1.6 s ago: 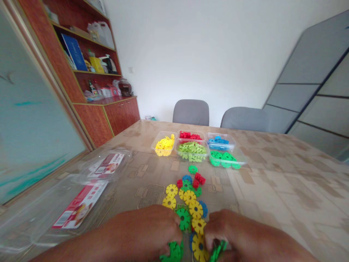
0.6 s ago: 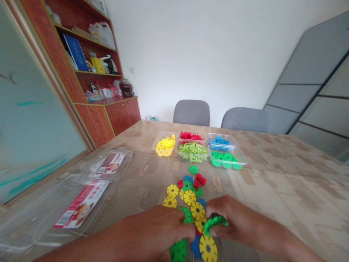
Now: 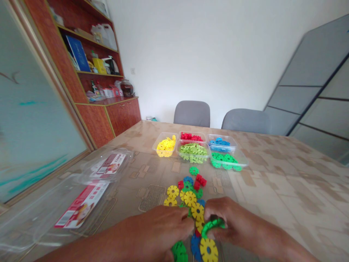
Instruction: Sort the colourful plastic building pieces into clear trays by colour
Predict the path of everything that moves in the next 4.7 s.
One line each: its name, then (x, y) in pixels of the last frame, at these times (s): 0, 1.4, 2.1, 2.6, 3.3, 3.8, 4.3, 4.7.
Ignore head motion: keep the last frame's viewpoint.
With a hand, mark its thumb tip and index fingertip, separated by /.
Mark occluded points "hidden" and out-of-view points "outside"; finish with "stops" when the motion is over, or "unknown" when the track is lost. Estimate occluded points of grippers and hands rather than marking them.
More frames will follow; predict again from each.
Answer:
bunch of green snowflake discs: (212, 226) (224, 160) (224, 158) hidden hidden hidden hidden hidden
green snowflake disc: (180, 253) (180, 253) (180, 253) (180, 253) (184, 224) (181, 214) (164, 191) (165, 188)
yellow snowflake disc: (197, 211) (197, 211) (197, 211) (207, 212) (218, 214) (224, 221) stops
yellow snowflake disc: (200, 225) (200, 225) (200, 225) (205, 226) (214, 221) stops
left hand: (173, 256)/(187, 243) (188, 205)/(192, 197) (182, 191)/(185, 193) (186, 207)/(187, 212) (182, 241)/(192, 211) (182, 227)/(189, 219) (167, 189)/(172, 192) (168, 192)/(173, 191)
right hand: (213, 238)/(208, 231) (224, 163)/(226, 163) (230, 150)/(229, 153) (203, 234)/(186, 221) (216, 204)/(215, 210) (224, 212)/(220, 213) (224, 209)/(220, 209) (224, 208)/(217, 207)

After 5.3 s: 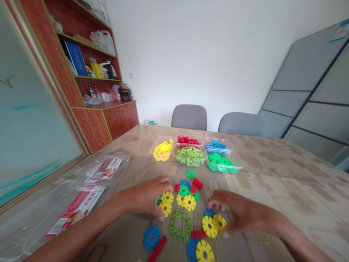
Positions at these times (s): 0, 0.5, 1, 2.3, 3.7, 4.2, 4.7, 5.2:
green snowflake disc: (184, 191) (184, 191) (184, 191) (184, 184) stops
yellow snowflake disc: (165, 208) (166, 207) (167, 198) (177, 198) hidden hidden hidden (176, 201)
yellow snowflake disc: (167, 197) (163, 201) (167, 198) (177, 198) hidden hidden hidden (177, 201)
yellow snowflake disc: (219, 223) (218, 219) (218, 216) hidden hidden hidden hidden (195, 212)
yellow snowflake disc: (210, 226) (210, 226) (210, 226) (204, 226) hidden hidden hidden (195, 212)
yellow snowflake disc: (205, 253) (205, 253) (205, 253) (205, 253) hidden hidden hidden (195, 212)
yellow snowflake disc: (189, 202) (189, 202) (189, 202) (189, 202) (189, 202) (189, 202) (189, 202) (193, 212)
left hand: (163, 221)/(173, 196) (165, 217)/(168, 201) (164, 203)/(168, 202) (179, 204)/(190, 200) (175, 207)/(188, 199) (177, 206)/(192, 195) (176, 207)/(183, 197) (174, 207)/(179, 201)
right hand: (226, 237)/(210, 213) (224, 225)/(212, 212) (220, 214)/(218, 214) (208, 234)/(202, 220) unknown

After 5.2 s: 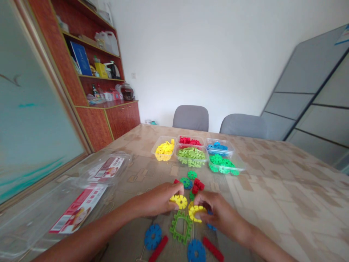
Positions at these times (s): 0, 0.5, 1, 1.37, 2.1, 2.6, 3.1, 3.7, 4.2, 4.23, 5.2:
yellow snowflake disc: (178, 202) (175, 203) (173, 189) (174, 182) (173, 191) (175, 191) (185, 205) (193, 208) (200, 201) (202, 198) hidden
yellow snowflake disc: (178, 202) (175, 203) (173, 189) (174, 182) (173, 191) (175, 191) (185, 205) (193, 208) (200, 201) (202, 198) hidden
yellow snowflake disc: (197, 213) (197, 212) (205, 200) (210, 194) (209, 193) (208, 190) (197, 204) (193, 208) (200, 201) (202, 198) hidden
yellow snowflake disc: (197, 213) (197, 212) (205, 200) (210, 194) (209, 193) (208, 190) (197, 204) (193, 208) (200, 201) (202, 198) hidden
yellow snowflake disc: (197, 213) (197, 212) (205, 200) (210, 194) (209, 193) (208, 190) (197, 204) (192, 208) (199, 201) (202, 198) hidden
yellow snowflake disc: (195, 213) (198, 213) (206, 201) (210, 194) (209, 193) (208, 190) (198, 204) (194, 208) (200, 201) (203, 199) (202, 165)
yellow snowflake disc: (181, 202) (177, 204) (175, 189) (176, 182) (175, 192) (177, 192) (186, 206) (193, 208) (200, 201) (202, 198) hidden
left hand: (176, 207)/(180, 201) (172, 212)/(176, 208) (173, 193)/(177, 193) (175, 187)/(178, 185) (174, 194)/(177, 194) (177, 196)/(177, 199) (183, 212)/(181, 210) (191, 220)/(196, 208) (188, 210)/(196, 191) (187, 208)/(194, 190) (157, 147)/(159, 143)
right hand: (197, 217)/(196, 213) (199, 220)/(198, 208) (206, 205)/(210, 201) (208, 196)/(209, 195) (209, 193)/(208, 194) (208, 191)/(208, 193) (197, 207)/(199, 209) (196, 216)/(195, 213) (203, 205)/(201, 200) (204, 201)/(203, 197) (203, 164)/(205, 164)

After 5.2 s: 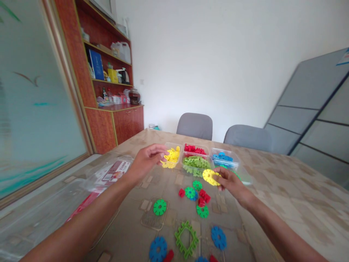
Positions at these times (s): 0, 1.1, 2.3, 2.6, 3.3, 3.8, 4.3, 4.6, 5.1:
green snowflake disc: (160, 207) (160, 207) (164, 206) (164, 205) (192, 200) (189, 200) (186, 198) stops
green snowflake disc: (203, 211) (203, 211) (203, 211) (202, 211) (203, 213) (206, 216) (216, 199) (207, 182) (204, 181)
green snowflake disc: (190, 193) (190, 193) (190, 193) (190, 193) (190, 198) (189, 202) (189, 200) stops
small red block: (201, 202) (201, 202) (201, 202) (201, 202) (201, 202) (204, 217) (205, 231) stops
left hand: (167, 155)/(168, 150) (176, 180)/(180, 177) (156, 212)/(166, 201) (159, 212)/(166, 203) (187, 198)/(188, 199) (187, 204)/(190, 195) (184, 203)/(185, 197) (184, 201)/(185, 198) (180, 202)/(186, 200)
right hand: (211, 175)/(212, 175) (218, 195)/(216, 196) (213, 203)/(212, 207) (209, 216)/(204, 206) (209, 220)/(208, 213) (209, 227)/(209, 215) (217, 201)/(218, 203) (209, 183)/(207, 184) (200, 186)/(199, 183)

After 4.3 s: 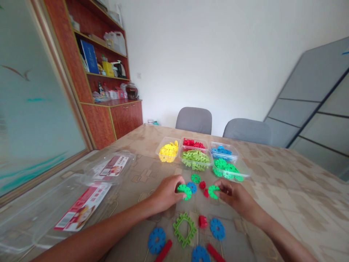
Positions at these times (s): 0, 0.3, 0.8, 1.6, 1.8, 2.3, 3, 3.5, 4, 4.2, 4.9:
green snowflake disc: (184, 191) (183, 190) (182, 190) (180, 180) (182, 182) (187, 181) hidden hidden hidden hidden hidden
green snowflake disc: (214, 191) (205, 175) (202, 174) (196, 173) (190, 180) (192, 175) hidden hidden hidden hidden hidden
green snowflake disc: (187, 193) (186, 191) (185, 191) (183, 180) (185, 183) (189, 182) hidden hidden hidden hidden hidden
left hand: (183, 195)/(184, 190) (182, 194)/(183, 191) (179, 195)/(184, 192) (180, 185)/(182, 182) (184, 188)/(183, 184) (185, 186)/(182, 182) (185, 186)/(183, 186) (183, 186)/(183, 187) (184, 186)/(183, 188) (184, 187)/(183, 189) (179, 181)/(180, 183)
right hand: (215, 193)/(216, 195) (207, 176)/(206, 177) (199, 179)/(198, 176) (194, 178)/(197, 176) (188, 184)/(190, 182) (189, 181)/(194, 178) (228, 160)/(229, 160) (228, 187)/(221, 184) (225, 193)/(218, 185) (221, 184)/(217, 180) (236, 160)/(231, 159)

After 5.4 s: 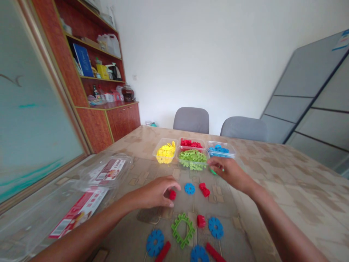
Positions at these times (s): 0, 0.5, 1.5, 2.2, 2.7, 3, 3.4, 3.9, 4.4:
blue snowflake disc: (155, 242) (155, 242) (166, 215) (174, 222) (188, 241) (196, 252) (193, 254) (182, 190) (184, 188)
blue snowflake disc: (215, 227) (215, 227) (215, 213) (189, 189) (191, 189) (193, 190) (193, 191) (197, 177) (188, 189)
blue snowflake disc: (189, 188) (189, 188) (189, 188) (189, 189) (191, 190) (193, 190) (193, 191) (197, 177) (189, 189)
blue snowflake disc: (199, 254) (199, 254) (199, 254) (199, 254) (199, 254) (202, 254) (197, 255) (182, 190) (184, 188)
small red block: (172, 194) (172, 194) (173, 209) (174, 205) stops
left hand: (172, 206)/(181, 194) (155, 227)/(173, 193) (162, 224)/(175, 207) (174, 221)/(175, 220) outside/(194, 258) outside/(197, 248) outside/(196, 250) (183, 195)/(179, 190) (188, 194)/(180, 189)
right hand: (213, 168)/(208, 169) (206, 213)/(199, 203) (215, 225)/(209, 216) (191, 194)/(184, 188) (192, 197)/(187, 190) (192, 196)/(189, 191) (194, 195)/(189, 193) (195, 177)/(197, 177) (187, 192)/(189, 184)

